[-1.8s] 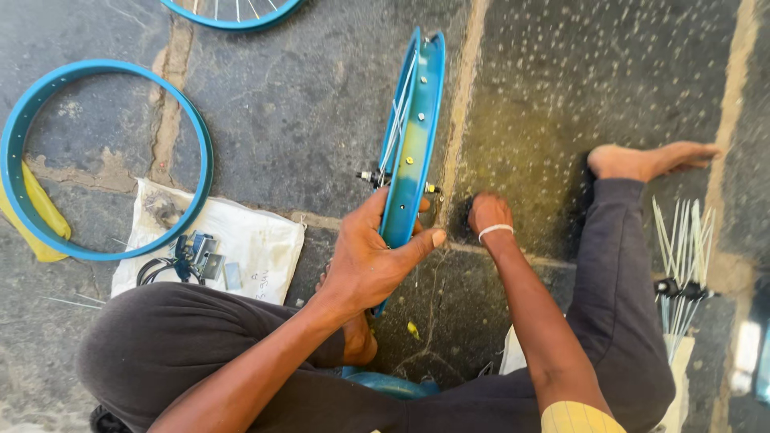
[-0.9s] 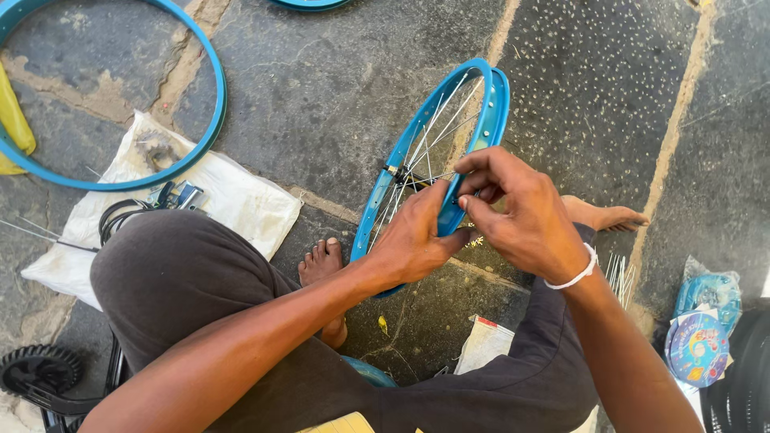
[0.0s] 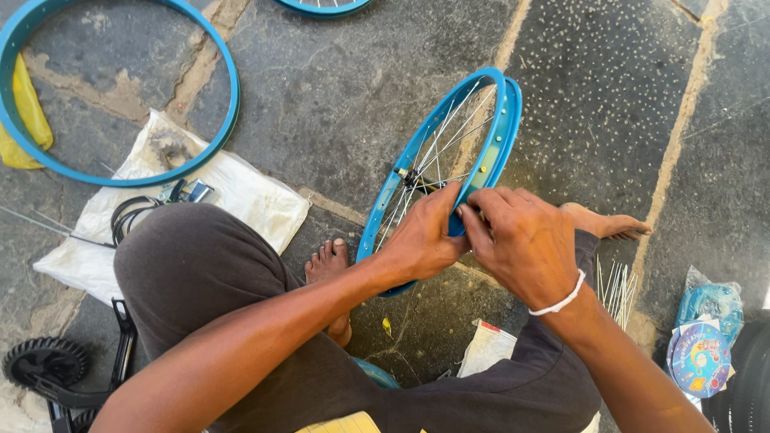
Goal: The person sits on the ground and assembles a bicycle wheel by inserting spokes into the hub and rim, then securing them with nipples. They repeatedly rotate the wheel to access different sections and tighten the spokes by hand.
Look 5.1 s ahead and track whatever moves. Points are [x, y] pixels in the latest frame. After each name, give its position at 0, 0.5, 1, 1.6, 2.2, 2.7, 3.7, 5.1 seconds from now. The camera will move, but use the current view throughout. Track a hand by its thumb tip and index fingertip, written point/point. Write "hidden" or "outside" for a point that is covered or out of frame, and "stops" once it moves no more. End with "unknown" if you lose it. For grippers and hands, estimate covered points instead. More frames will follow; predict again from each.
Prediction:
partly laced blue bicycle wheel: [438, 179] [440, 180] [402, 172] [407, 152] [397, 155] [405, 157] [445, 139] [444, 175]
left hand: [474, 232]/[471, 203] [469, 224]/[469, 196] [398, 172]/[397, 157] [343, 149]/[348, 126] [338, 151]/[341, 129] [347, 151]/[344, 123] [434, 215]/[420, 151] [452, 223]/[438, 196]
right hand: [463, 210]/[474, 205] [460, 205]/[477, 206] [422, 193]/[415, 181] [355, 164]/[345, 152] [343, 162]/[334, 153] [358, 171]/[358, 153] [402, 168]/[401, 175] [455, 231]/[456, 235]

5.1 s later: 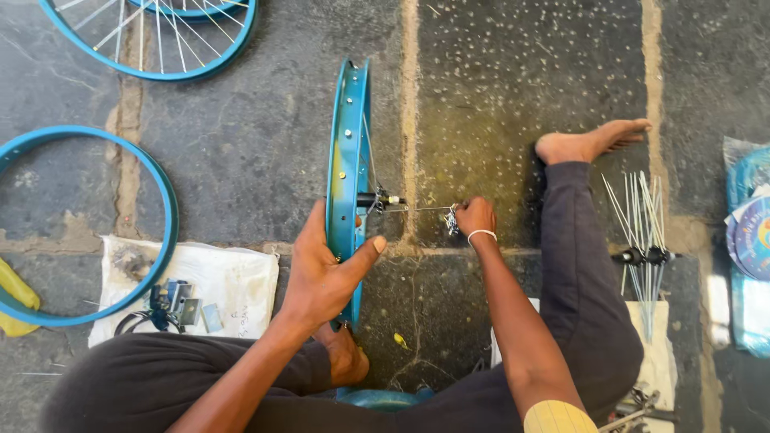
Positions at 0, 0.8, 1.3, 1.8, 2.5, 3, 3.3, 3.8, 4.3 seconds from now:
partly laced blue bicycle wheel: [351, 195] [345, 208] [337, 214] [329, 225] [352, 198] [355, 193] [348, 197] [351, 198] [342, 196]
left hand: [380, 238]/[357, 216] [387, 247]/[362, 224] [386, 248]/[363, 222] [385, 251]/[364, 215] [346, 207]/[338, 174] [349, 211]/[347, 176] [342, 205]/[342, 171] [342, 200]/[341, 167] [334, 202]/[330, 170]
right hand: [461, 207]/[465, 211] [451, 189]/[456, 198] [357, 219]/[342, 202] [353, 232]/[331, 196] [371, 191]/[350, 188] [372, 230]/[356, 200] [450, 228]/[446, 234] [329, 339]/[322, 325] [404, 258]/[396, 260]

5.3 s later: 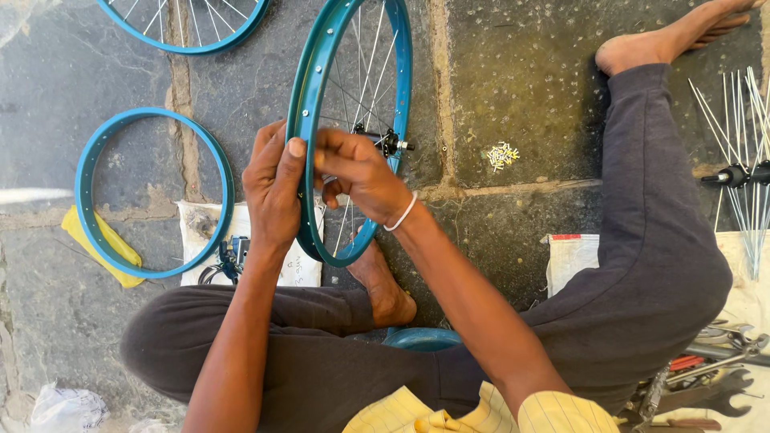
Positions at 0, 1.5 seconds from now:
left hand: [296, 143]/[308, 125] [325, 396]/[320, 405]

